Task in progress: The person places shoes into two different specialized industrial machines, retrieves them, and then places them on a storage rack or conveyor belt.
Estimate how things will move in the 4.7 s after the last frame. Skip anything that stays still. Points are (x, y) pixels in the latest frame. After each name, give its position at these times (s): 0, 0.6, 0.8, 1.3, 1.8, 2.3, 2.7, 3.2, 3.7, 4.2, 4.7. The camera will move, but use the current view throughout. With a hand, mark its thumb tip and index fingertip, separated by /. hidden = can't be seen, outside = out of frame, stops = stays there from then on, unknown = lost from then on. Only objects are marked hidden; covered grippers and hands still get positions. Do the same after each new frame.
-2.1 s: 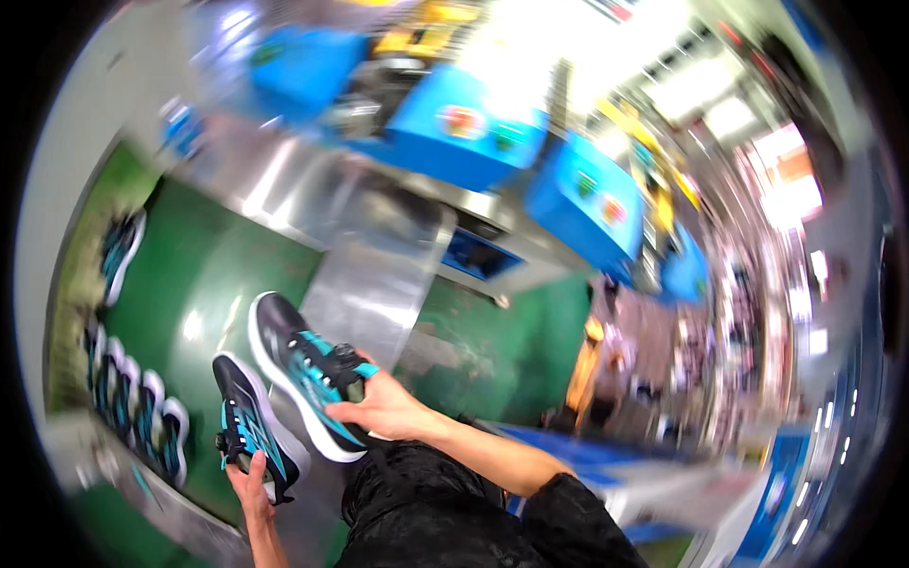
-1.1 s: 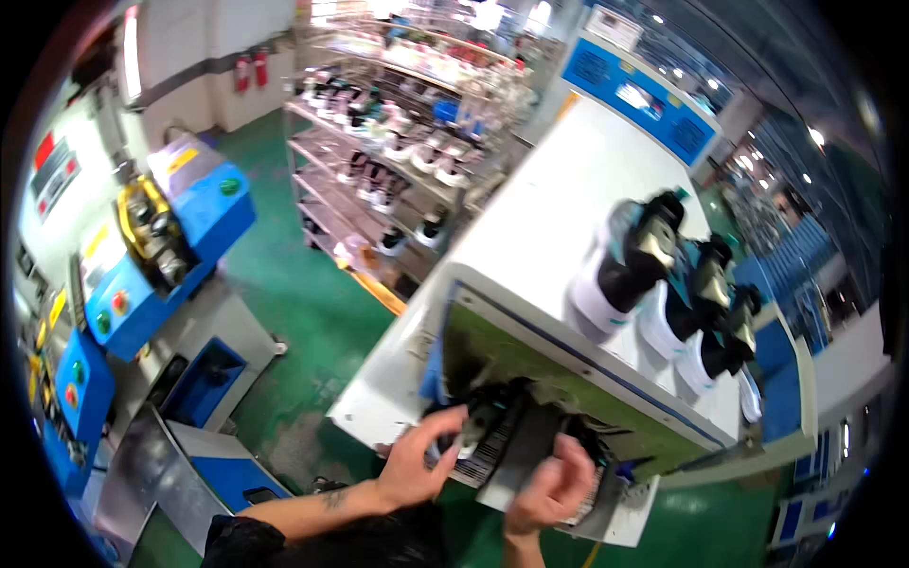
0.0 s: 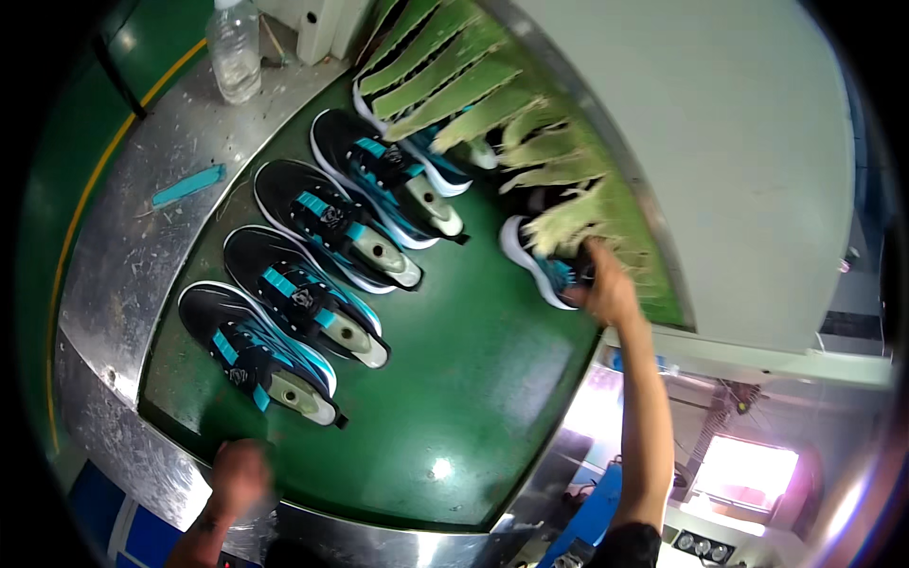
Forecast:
black and teal sneaker: (547, 264) outside outside outside outside (612, 528) (619, 528) (632, 535) stops
black and teal sneaker: hidden hidden (612, 514) (612, 514) (612, 519) (560, 453) (527, 499) (519, 560) (292, 520) (198, 462) (215, 493)
black and teal sneaker: (259, 355) (259, 355) (259, 355) (259, 355) (259, 355) (259, 355) (259, 355) (259, 355) (259, 355) (225, 348) (402, 558)
left hand: (254, 463)/(256, 458) (375, 521)/(363, 500) outside outside/(569, 567) (625, 521)/(627, 511) (548, 483)/(546, 465) (507, 536)/(514, 513) outside (291, 551)/(280, 539) (224, 517)/(187, 492) (245, 544)/(192, 506)
right hand: (564, 292)/(584, 243) outside outside outside outside (613, 522)/(610, 532) (617, 524)/(616, 531) outside outside (262, 423)/(282, 359) outside/(403, 555)

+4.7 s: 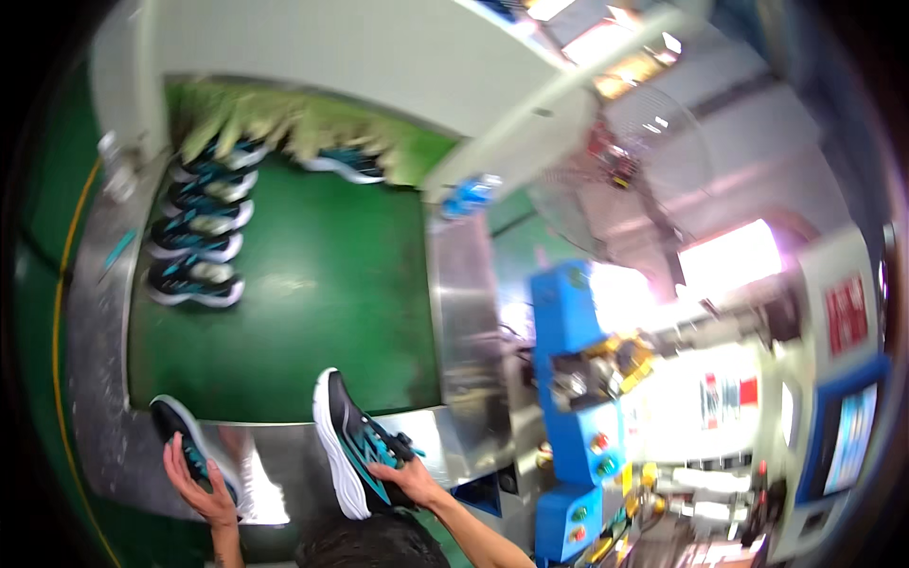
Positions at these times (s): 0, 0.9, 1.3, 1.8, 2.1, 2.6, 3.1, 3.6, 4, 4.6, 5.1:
black and teal sneaker: (196, 452) hidden hidden hidden hidden hidden (193, 458) (193, 458) (190, 450) outside hidden
black and teal sneaker: (361, 446) outside outside (616, 516) (602, 514) (620, 513) (620, 513) hidden hidden hidden hidden
black and teal sneaker: hidden (626, 514) (617, 507) (528, 530) (458, 507) (484, 504) (437, 518) (356, 474) (328, 463) outside hidden
left hand: (211, 464)/(166, 441) (613, 530)/(620, 498) (626, 515)/(628, 492) (525, 555)/(510, 528) (464, 540)/(445, 527) (489, 505)/(480, 499) (449, 533)/(430, 506) (297, 516)/(246, 507) (194, 462)/(183, 444) outside unknown
right hand: (358, 461)/(361, 443) outside outside (623, 514)/(621, 517) (607, 508)/(615, 512) (601, 501)/(621, 492) (479, 520)/(484, 503) (400, 515)/(420, 482) (332, 484)/(338, 472) unknown

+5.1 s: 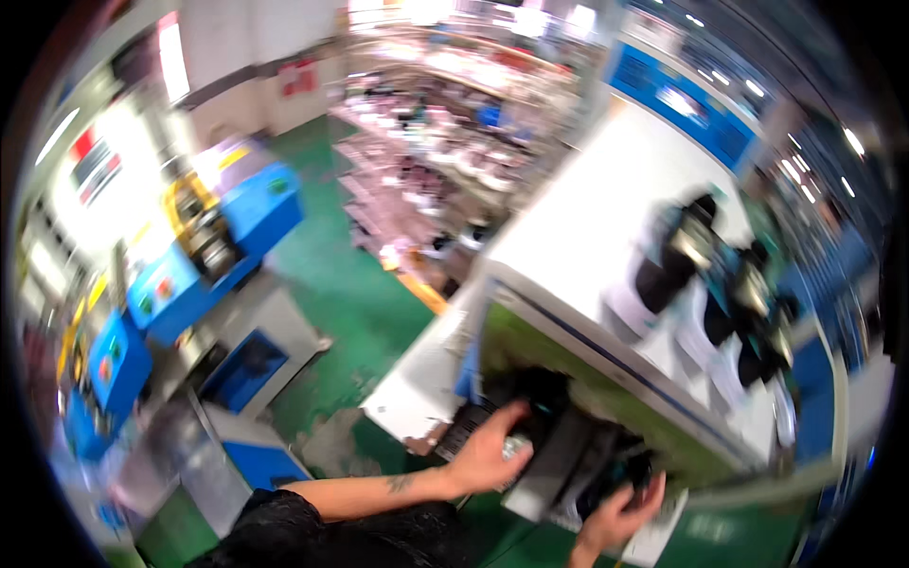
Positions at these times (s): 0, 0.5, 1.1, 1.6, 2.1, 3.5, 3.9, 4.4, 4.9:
black and teal sneaker: (91, 311) (91, 311) (91, 311) (91, 311) (91, 311) (106, 489) (180, 500) (179, 488) outside
black and teal sneaker: outside outside outside outside (130, 558) (90, 315) (93, 318) (60, 327) (60, 327)
left hand: (524, 446)/(515, 404) (282, 525)/(274, 518) outside outside outside/(139, 556) (120, 530)/(122, 525) (194, 544)/(195, 553) (203, 492)/(192, 502) outside
right hand: (620, 483)/(651, 473) (242, 490)/(239, 485) (148, 566)/outside outside/(174, 562) (141, 551)/(125, 514) (93, 308)/(101, 301) (98, 320)/(105, 293) (141, 373)/(118, 346) (215, 489)/(212, 487)

